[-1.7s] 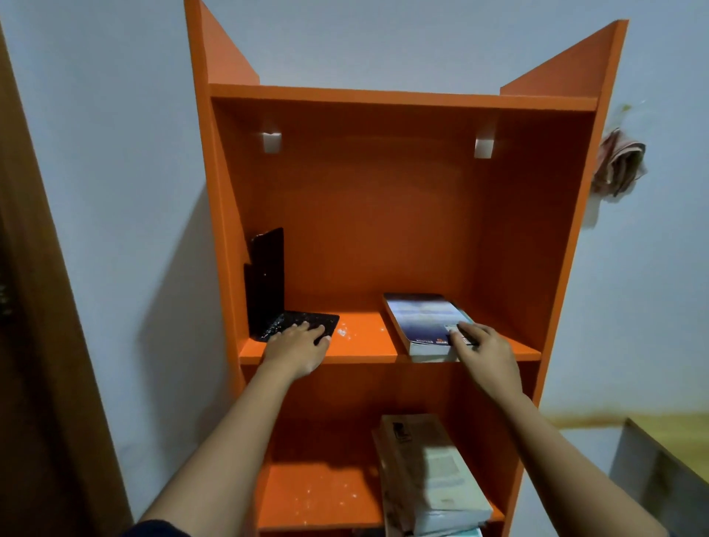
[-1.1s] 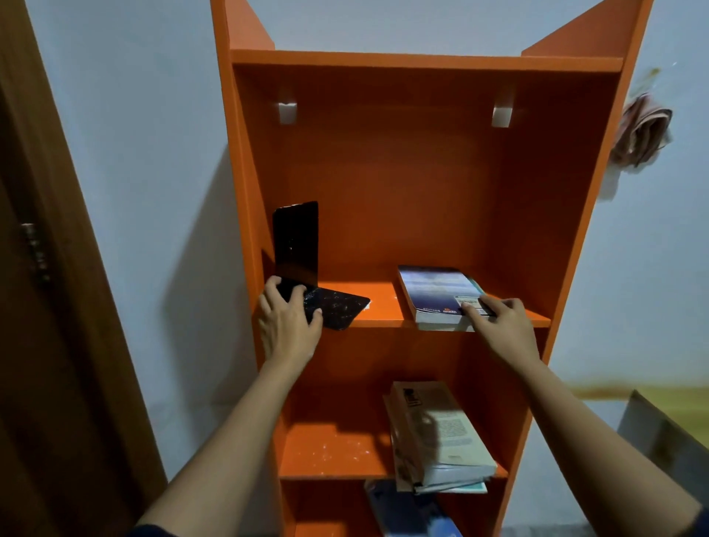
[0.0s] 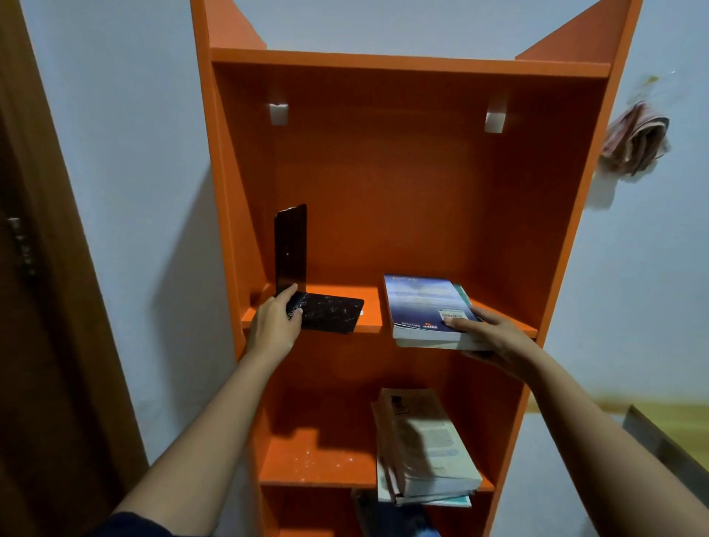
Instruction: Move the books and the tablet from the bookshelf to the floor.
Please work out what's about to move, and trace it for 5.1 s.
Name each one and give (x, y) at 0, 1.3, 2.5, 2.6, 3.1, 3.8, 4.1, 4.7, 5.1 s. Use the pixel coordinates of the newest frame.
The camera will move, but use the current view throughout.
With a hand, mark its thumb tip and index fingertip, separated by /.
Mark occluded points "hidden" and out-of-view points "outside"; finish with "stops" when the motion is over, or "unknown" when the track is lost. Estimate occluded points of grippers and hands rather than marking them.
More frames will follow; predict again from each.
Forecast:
black L-shaped bookend (tablet-like): (302, 292) outside outside outside outside outside stops
purple-blue book paired with a green book: (429, 310) outside outside outside outside outside stops
left hand: (297, 308)/(290, 280) outside outside outside outside outside outside (391, 455)/(376, 439) (407, 455)/(388, 434)
right hand: (445, 321)/(450, 306) outside outside outside outside outside outside (459, 455)/(466, 438) (454, 461)/(464, 437)

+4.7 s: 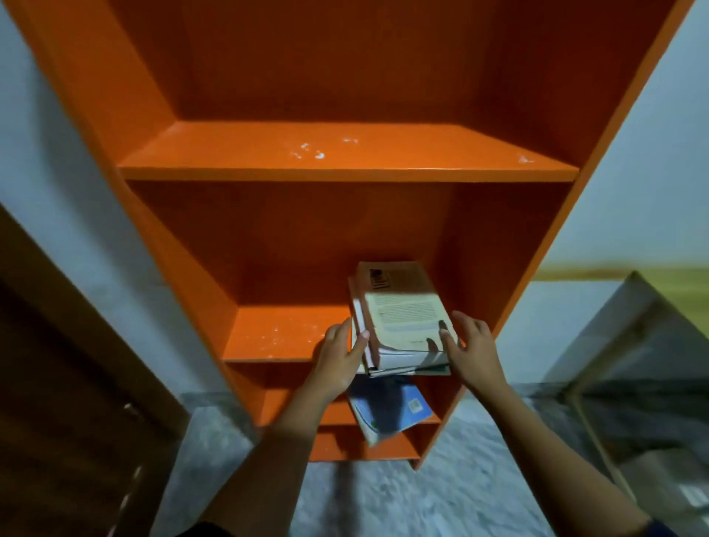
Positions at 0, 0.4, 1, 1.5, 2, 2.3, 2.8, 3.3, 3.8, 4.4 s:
stack of books with thick cream paperback on top: (400, 316) (402, 315) (413, 334) (411, 337) (410, 343) (409, 345) (409, 344) (406, 334) (333, 428) outside
light blue textbook: (388, 406) (388, 406) (388, 406) (388, 406) (387, 402) (388, 402) (393, 413) (385, 423) (286, 493) outside
left hand: (365, 332)/(350, 316) (385, 330)/(366, 310) (392, 356)/(377, 331) (356, 416)/(352, 401) (376, 423)/(369, 410) (379, 424)/(369, 408) (380, 430)/(374, 409) (368, 427)/(361, 410) (273, 515)/(264, 477) outside
right hand: (443, 330)/(453, 312) (437, 336)/(450, 310) (439, 364)/(445, 329) (436, 362)/(452, 327) (438, 362)/(444, 323) (440, 361)/(445, 322) (438, 362)/(445, 323) (425, 359)/(436, 322) (369, 433)/(389, 382) (201, 524)/(222, 479)

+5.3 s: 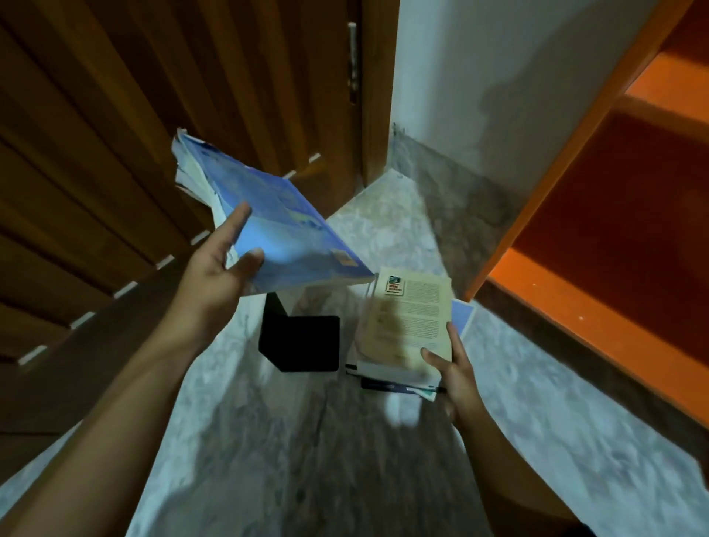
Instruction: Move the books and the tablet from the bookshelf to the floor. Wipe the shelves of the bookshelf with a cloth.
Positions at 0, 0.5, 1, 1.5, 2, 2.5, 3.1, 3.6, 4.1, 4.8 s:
stack of books with thick cream paperback on top: (403, 329) (405, 353) (425, 439) (425, 439) hidden hidden hidden hidden hidden hidden
light blue textbook: (271, 221) (338, 258) (380, 285) (412, 306) (413, 343) (413, 341) (404, 333) (425, 324) (425, 324) hidden
left hand: (259, 246)/(246, 200) (326, 277)/(318, 231) (365, 305)/(359, 260) (376, 345)/(375, 305) (374, 372)/(372, 336) (391, 352)/(369, 321) (381, 347)/(362, 323) (411, 264)/(372, 240) unknown
right hand: (422, 355)/(442, 324) (413, 372)/(439, 342) (434, 282)/(421, 278) (435, 336)/(459, 287) (422, 377)/(457, 331) (415, 355)/(445, 323) (407, 350)/(439, 325) (518, 281)/(535, 263) unknown

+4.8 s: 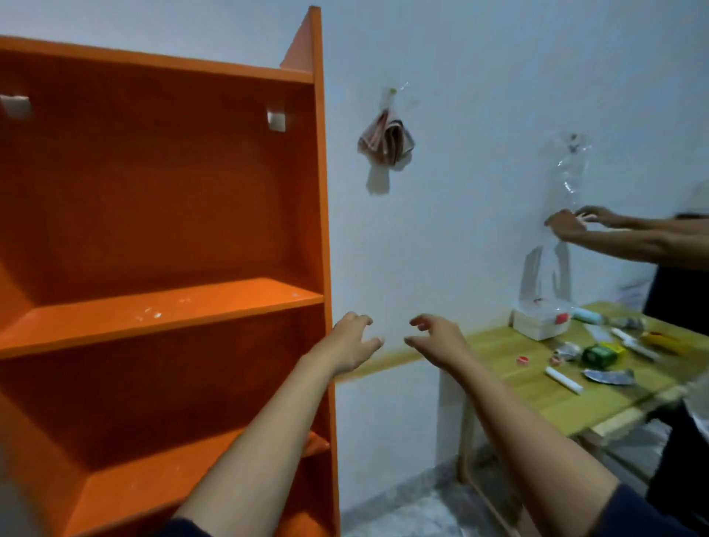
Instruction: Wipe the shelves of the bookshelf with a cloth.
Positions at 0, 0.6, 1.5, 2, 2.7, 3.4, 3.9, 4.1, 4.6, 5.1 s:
pink and white checked cloth: (387, 138) (387, 138) (390, 126) (416, 194) (342, 251) (168, 299) (179, 256) (219, 248) (292, 301) (299, 306)
left hand: (383, 337)/(371, 320) (391, 131)/(385, 125) (370, 112)/(379, 98) (420, 174)/(427, 158) (338, 208)/(338, 193) (136, 274)/(112, 255) (145, 236)/(146, 226) (185, 223)/(188, 212) (258, 272)/(263, 267) (240, 266)/(244, 266)
right hand: (406, 340)/(410, 326) (430, 143)/(428, 135) (412, 108)/(403, 101) (417, 156)/(416, 154) (352, 185)/(347, 184) (165, 250)/(154, 248) (176, 216)/(168, 215) (215, 201)/(204, 201) (285, 258)/(277, 251) (274, 281)/(282, 274)

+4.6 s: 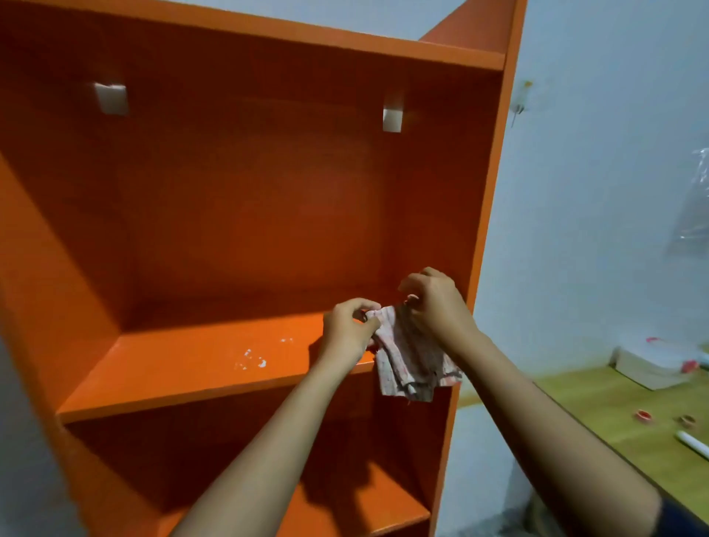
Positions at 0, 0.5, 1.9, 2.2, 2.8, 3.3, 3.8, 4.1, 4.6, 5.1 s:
pink and white checked cloth: (410, 352) (412, 355) (280, 324) (236, 319) (194, 323) (164, 335) (153, 367) (141, 384) (168, 384) (360, 343)
left hand: (375, 315)/(381, 308) (353, 306)/(356, 304) (135, 367)/(100, 339) (62, 331)/outside (60, 296)/outside unknown
right hand: (411, 300)/(399, 289) (391, 326)/(393, 312) (256, 312)/(254, 306) (218, 308)/(208, 300) (163, 317)/(156, 318) (122, 336)/(121, 324) (101, 382)/(93, 359) (89, 395)/(113, 387) (149, 385)/(135, 375) (328, 321)/(335, 307)

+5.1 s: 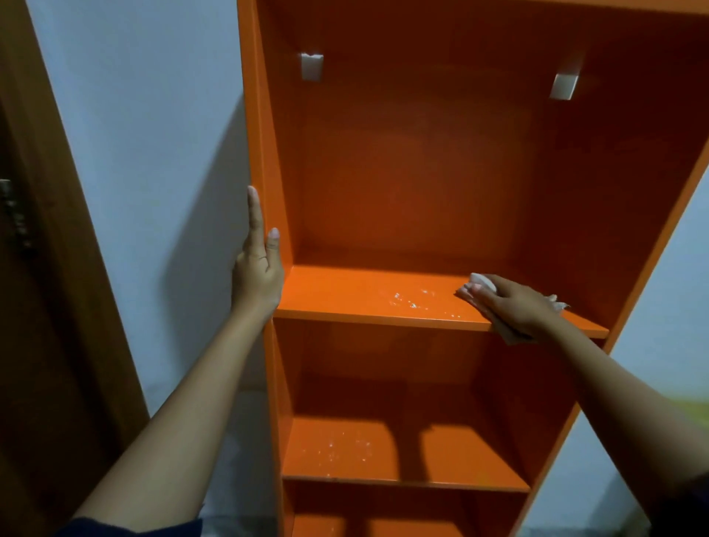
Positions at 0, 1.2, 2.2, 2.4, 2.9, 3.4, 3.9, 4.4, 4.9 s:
pink and white checked cloth: (501, 307) (309, 315) (317, 291) (317, 302) (312, 308) (332, 333) (449, 423) (472, 452) (401, 436)
left hand: (277, 229)/(249, 191) (276, 235)/(249, 186) (278, 236)/(252, 187) (277, 235)/(249, 187) (277, 242)/(251, 190) (273, 279)/(252, 225) (282, 357)/(260, 322) (288, 390)/(264, 366) (287, 389)/(265, 366)
right hand: (473, 281)/(474, 271) (287, 310)/(297, 316) (295, 281)/(292, 277) (291, 292)/(298, 295) (283, 334)/(281, 337) (300, 353)/(286, 348) (439, 415)/(434, 408) (450, 445)/(452, 421) (380, 436)/(374, 415)

